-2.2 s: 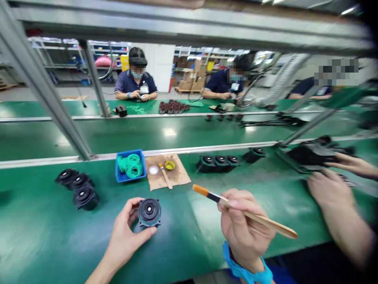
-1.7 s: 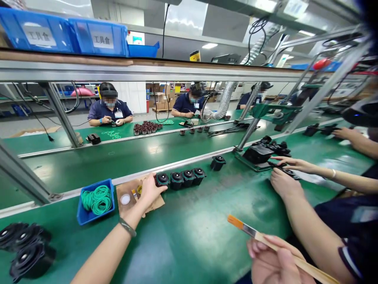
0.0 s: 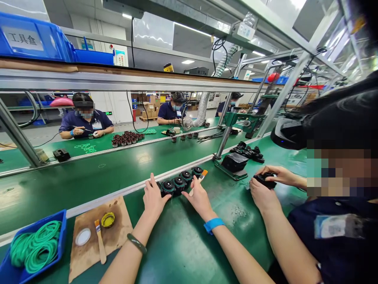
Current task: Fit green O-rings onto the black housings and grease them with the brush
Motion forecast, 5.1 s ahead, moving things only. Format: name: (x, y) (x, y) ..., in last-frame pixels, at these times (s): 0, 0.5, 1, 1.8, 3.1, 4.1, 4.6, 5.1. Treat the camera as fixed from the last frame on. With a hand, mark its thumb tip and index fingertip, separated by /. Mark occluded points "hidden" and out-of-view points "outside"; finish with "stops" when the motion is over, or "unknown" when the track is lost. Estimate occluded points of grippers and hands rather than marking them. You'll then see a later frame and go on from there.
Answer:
wooden brush with orange bristles: (198, 182) (196, 176) (134, 216) (68, 244) outside outside (112, 212) (111, 211)
black housing: (158, 188) (160, 183) (154, 187) (142, 195) stops
black housing: (168, 188) (169, 182) (163, 186) (152, 194) stops
black housing: (178, 185) (177, 179) (173, 183) (163, 190) stops
black housing: (187, 179) (185, 175) (180, 178) (171, 185) stops
left hand: (167, 194)/(152, 174) (172, 193)/(157, 172) outside (14, 280)/(30, 267) outside outside outside outside
right hand: (183, 188)/(191, 176) (180, 186)/(191, 185) (119, 219)/(121, 206) (53, 238)/(61, 240) outside outside (104, 207)/(113, 214) (103, 207)/(113, 216)

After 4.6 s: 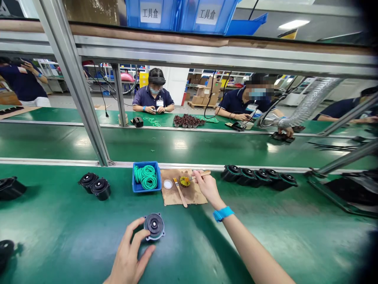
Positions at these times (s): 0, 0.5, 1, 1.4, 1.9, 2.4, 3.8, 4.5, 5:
wooden brush with orange bristles: (197, 176) (196, 175) (196, 176) (193, 206) (188, 227) (182, 247) (180, 209) (285, 220) (255, 210)
black housing: (154, 226) (154, 226) (153, 226) (154, 227) (155, 227) (155, 228) (155, 231) (203, 174) (220, 173)
green O-ring: (154, 226) (154, 226) (155, 225) (155, 226) (155, 226) (158, 227) (157, 232) (206, 172) (221, 169)
left hand: (149, 242)/(149, 233) (151, 242)/(147, 211) (155, 241)/(151, 214) (155, 243)/(151, 217) (155, 243)/(152, 218) (156, 240)/(153, 219) (150, 236)/(151, 221) (208, 182)/(210, 169) (221, 169)/(225, 160)
right hand: (194, 169)/(192, 178) (193, 169)/(193, 179) (193, 170)/(197, 179) (190, 204)/(185, 208) (185, 226)/(180, 230) (175, 247)/(171, 248) (175, 200)/(178, 213) (291, 214)/(278, 216) unknown

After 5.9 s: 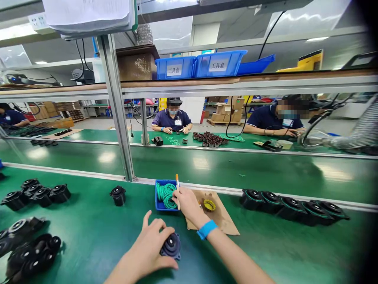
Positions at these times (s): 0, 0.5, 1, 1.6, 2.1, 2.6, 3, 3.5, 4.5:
wooden brush with orange bristles: (178, 192) (185, 223) (190, 237) (195, 268) (210, 239) (206, 250) (203, 248) (203, 234) (199, 253)
black housing: (169, 245) (172, 246) (172, 245) (174, 243) (174, 245) (174, 246) (174, 247) (176, 253) (171, 250)
green O-ring: hidden (173, 240) (172, 244) (173, 243) (174, 243) (174, 244) (174, 245) (178, 252) (175, 249)
left hand: (180, 275)/(176, 232) (172, 268)/(166, 233) (173, 264)/(167, 240) (165, 254)/(170, 254) (174, 267)/(167, 229) (178, 266)/(171, 234) (178, 269)/(171, 234) (179, 270)/(176, 236) (169, 254)/(175, 231)
right hand: (172, 195)/(173, 199) (175, 227)/(175, 232) (177, 260)/(186, 251) (187, 266)/(176, 261) (212, 240)/(197, 239) (196, 245)/(195, 259) (195, 240)/(196, 256) (196, 231)/(201, 254) (190, 251)/(192, 270)

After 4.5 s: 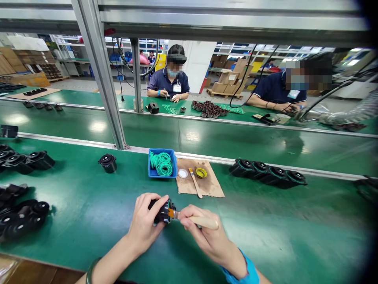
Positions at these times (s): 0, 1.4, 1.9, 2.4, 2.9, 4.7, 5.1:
wooden brush with orange bristles: (193, 219) (212, 238) (282, 220) (295, 230) (301, 238) hidden (246, 216)
black housing: (162, 211) (168, 213) (182, 215) (207, 216) (220, 230) (230, 166) (230, 166)
black housing: (108, 163) (108, 163) (108, 163) (108, 163) (108, 163) (110, 164) (147, 204)
green O-ring: (167, 211) (170, 211) (179, 200) (210, 216) (223, 230) (232, 162) (232, 162)
left hand: (160, 214)/(167, 197) (174, 230)/(166, 197) (181, 214)/(182, 201) (213, 235)/(211, 201) (225, 248)/(225, 214) (124, 168)/(125, 143) (143, 216)/(154, 192)
right hand: (184, 218)/(184, 232) (208, 238)/(197, 243) (281, 216)/(263, 215) (286, 226)/(275, 216) (290, 232)/(276, 222) unknown

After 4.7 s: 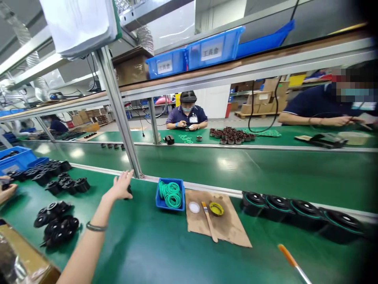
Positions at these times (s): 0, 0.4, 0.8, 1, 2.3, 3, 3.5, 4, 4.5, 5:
wooden brush with orange bristles: hidden (240, 261) (186, 195) (184, 191) (184, 249) outside (228, 206) (225, 203) (235, 209) (221, 242)
black housing: (126, 189) (153, 235) (175, 255) (175, 255) (175, 255) (176, 252) (178, 253) stops
left hand: (136, 194)/(139, 171) (146, 246)/(159, 221) (166, 205)/(169, 205) (172, 197)/(171, 198) (169, 274)/(169, 238) (162, 259)/(170, 268) (174, 267)/(173, 232) stops

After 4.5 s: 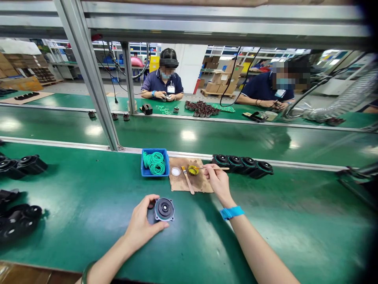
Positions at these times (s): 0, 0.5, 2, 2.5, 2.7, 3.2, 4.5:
wooden brush with orange bristles: (210, 168) (206, 195) (186, 197) (187, 240) (196, 248) (189, 243) (219, 216)
black housing: (164, 210) (164, 210) (167, 217) (165, 213) (164, 213) (165, 213) (168, 218)
green O-ring: (164, 209) (165, 209) (169, 217) (168, 213) (168, 212) (169, 213) (172, 221)
left hand: (164, 223)/(160, 199) (163, 223)/(160, 198) (168, 226)/(167, 201) (162, 220)/(165, 199) (162, 220)/(163, 199) (164, 221)/(164, 201) (168, 228)/(170, 208)
right hand: (206, 164)/(202, 170) (206, 189)/(202, 196) (181, 197)/(185, 215) (180, 237)/(174, 240) (186, 241)/(178, 245) (182, 238)/(174, 240) (210, 213)/(200, 218)

